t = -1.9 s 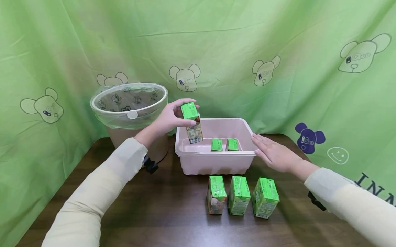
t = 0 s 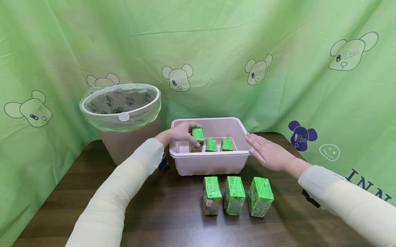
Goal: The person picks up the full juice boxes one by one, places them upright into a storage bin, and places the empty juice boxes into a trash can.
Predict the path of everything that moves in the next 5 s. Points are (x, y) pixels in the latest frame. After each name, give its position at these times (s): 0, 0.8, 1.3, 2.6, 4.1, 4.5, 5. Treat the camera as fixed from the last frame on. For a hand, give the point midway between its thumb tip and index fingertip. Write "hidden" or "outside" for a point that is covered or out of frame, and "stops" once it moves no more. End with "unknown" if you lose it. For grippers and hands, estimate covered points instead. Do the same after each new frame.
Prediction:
left hand: (212, 136) (213, 142) (213, 145) (212, 141) (206, 121) (197, 120) (179, 114)

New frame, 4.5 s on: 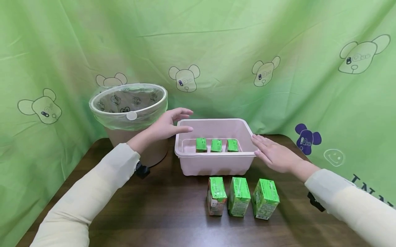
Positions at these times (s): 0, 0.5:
left hand: (203, 121) (185, 115)

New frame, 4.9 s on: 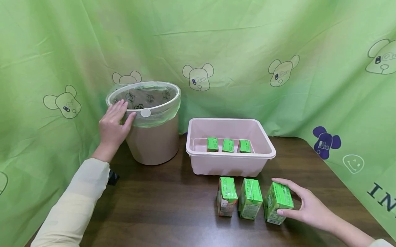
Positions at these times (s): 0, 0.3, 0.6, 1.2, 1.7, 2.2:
green juice box: (278, 203) (279, 202) (280, 199) (286, 187) (287, 174) (276, 158)
right hand: (285, 194) (286, 193) (288, 191) (296, 179) (297, 166) (287, 152)

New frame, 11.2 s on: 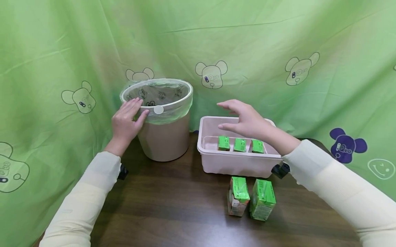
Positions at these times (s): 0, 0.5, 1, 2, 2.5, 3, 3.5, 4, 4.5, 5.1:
green juice box: (262, 200) (262, 200) (262, 200) (262, 200) (262, 200) (263, 200) (262, 199) (262, 199) (265, 192) (268, 180)
right hand: (229, 116) (241, 128) (256, 146) (269, 179) (270, 190) (269, 192) (269, 192) (269, 191) (271, 185) (275, 172)

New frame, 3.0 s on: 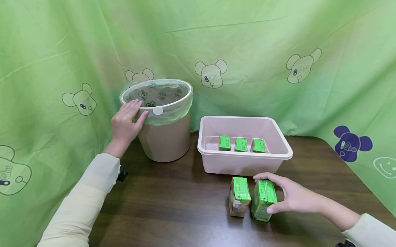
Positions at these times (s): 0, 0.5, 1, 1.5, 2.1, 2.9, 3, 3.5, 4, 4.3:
green juice box: (264, 200) (263, 200) (263, 200) (266, 192) (269, 181) (266, 152) (263, 146) (246, 127) (225, 107) (210, 95)
right hand: (270, 193) (270, 193) (270, 192) (272, 185) (277, 172) (275, 144) (273, 139) (256, 121) (236, 99) (222, 87)

